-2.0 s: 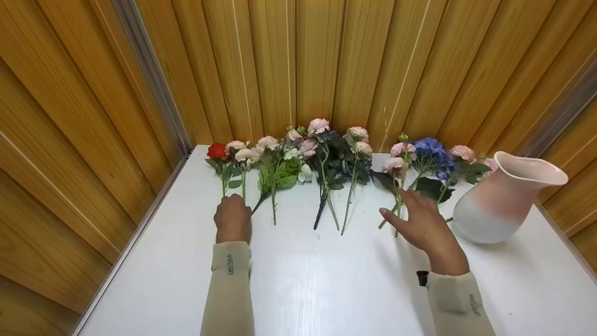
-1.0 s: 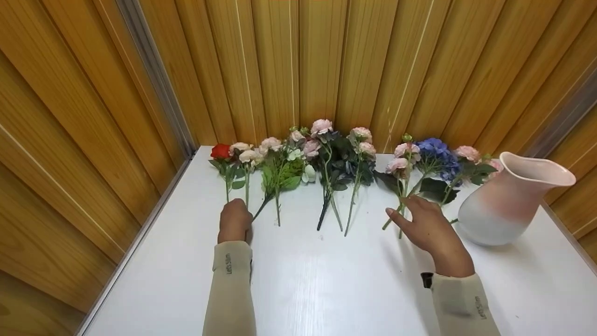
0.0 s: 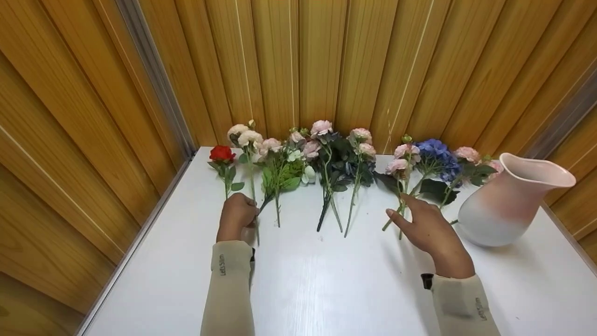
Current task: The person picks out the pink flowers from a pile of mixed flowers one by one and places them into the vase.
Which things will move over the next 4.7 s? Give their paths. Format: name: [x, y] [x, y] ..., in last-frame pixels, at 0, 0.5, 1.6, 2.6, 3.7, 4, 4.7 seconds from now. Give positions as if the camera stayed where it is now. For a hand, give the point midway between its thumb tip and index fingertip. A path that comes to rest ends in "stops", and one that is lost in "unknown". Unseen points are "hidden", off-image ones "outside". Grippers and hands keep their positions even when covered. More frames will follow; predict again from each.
peach-pink peony stem: [250, 158] [256, 147] [292, 134] [328, 139] [384, 154] [395, 157] [412, 165]
left hand: [260, 215] [270, 206] [296, 202] [318, 208] [350, 227] [355, 230] [361, 238]

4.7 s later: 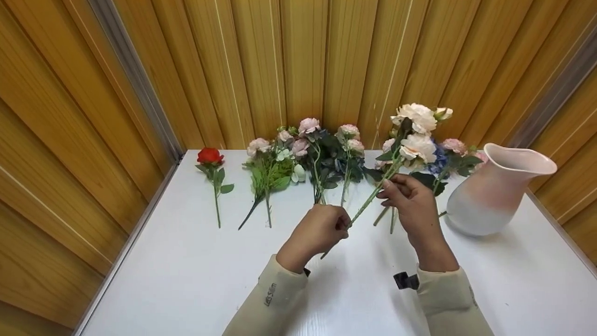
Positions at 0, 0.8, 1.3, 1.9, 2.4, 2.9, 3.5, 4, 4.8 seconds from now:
peach-pink peony stem: [399, 160] [401, 164] [404, 164] [495, 108] outside outside [593, 62] [569, 76] [545, 97]
left hand: [352, 235] [355, 236] [354, 231] [350, 227] [350, 228] [348, 226] stops
right hand: [389, 183] [392, 185] [391, 185] [473, 129] [571, 75] outside [586, 81] [560, 97] [540, 113]

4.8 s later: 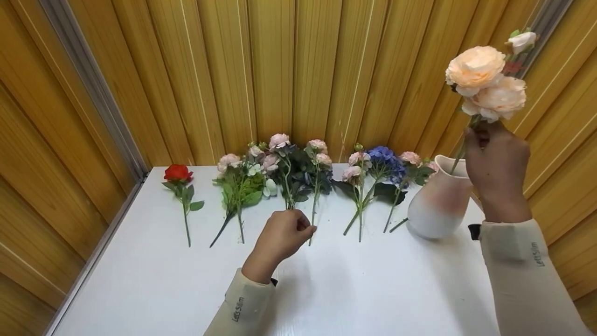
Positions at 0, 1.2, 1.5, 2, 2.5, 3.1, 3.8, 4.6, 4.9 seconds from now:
peach-pink peony stem: [479, 116] [461, 129] [460, 131] [459, 137] [460, 143] [448, 151] [446, 154] stops
right hand: [476, 129] [460, 139] [460, 143] [458, 148] [460, 162] stops

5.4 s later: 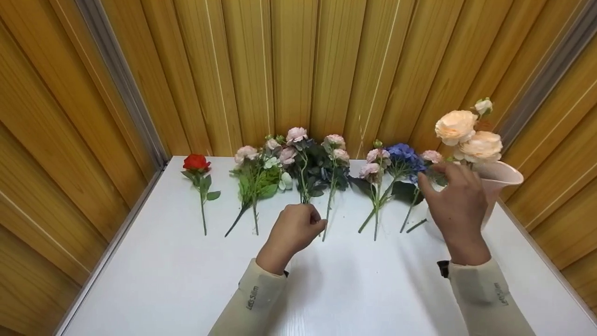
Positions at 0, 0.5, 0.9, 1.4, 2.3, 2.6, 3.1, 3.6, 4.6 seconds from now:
pink peony stem with bud: [255, 174] [255, 174] [255, 174] [255, 174] [256, 173] [255, 173] [257, 170] [258, 165] [268, 149]
left hand: [326, 230] [313, 222] [286, 214] [267, 222] [261, 222] [264, 220] [266, 218] [268, 216] [284, 208]
right hand: [432, 174] [391, 191] [380, 192] [380, 191] [377, 195] [376, 197] stops

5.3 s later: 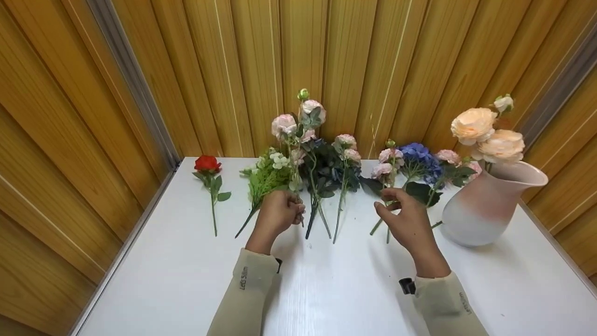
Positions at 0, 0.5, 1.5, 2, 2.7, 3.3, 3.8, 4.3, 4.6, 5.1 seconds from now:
pink peony stem with bud: [296, 147] [308, 149] [332, 153] [341, 156] [351, 158] [360, 160] [371, 166] [381, 170] [383, 172] [385, 174]
left hand: [308, 211] [316, 215] [334, 222] [340, 226] [343, 230] [350, 235] [357, 240] [359, 243] stops
right hand: [383, 201] [381, 200] [381, 199] [381, 199] [378, 200] [382, 198] [388, 189] stops

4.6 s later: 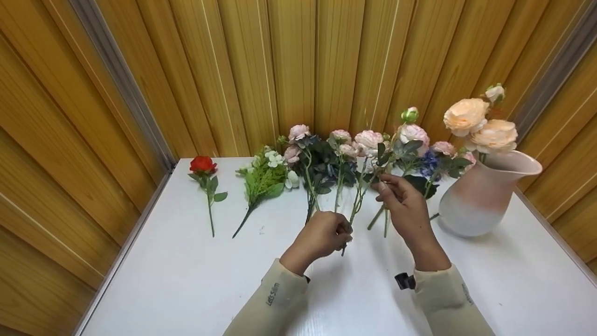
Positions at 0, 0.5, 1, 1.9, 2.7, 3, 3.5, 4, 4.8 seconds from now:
pink peony stem with bud: [377, 166] [380, 169] [387, 172] [388, 173] [444, 153] [503, 122] [573, 91] [570, 91] [541, 118]
right hand: [384, 181] [384, 182] [384, 187] [384, 189] [434, 163] [487, 132] [559, 101] [560, 101] [539, 118]

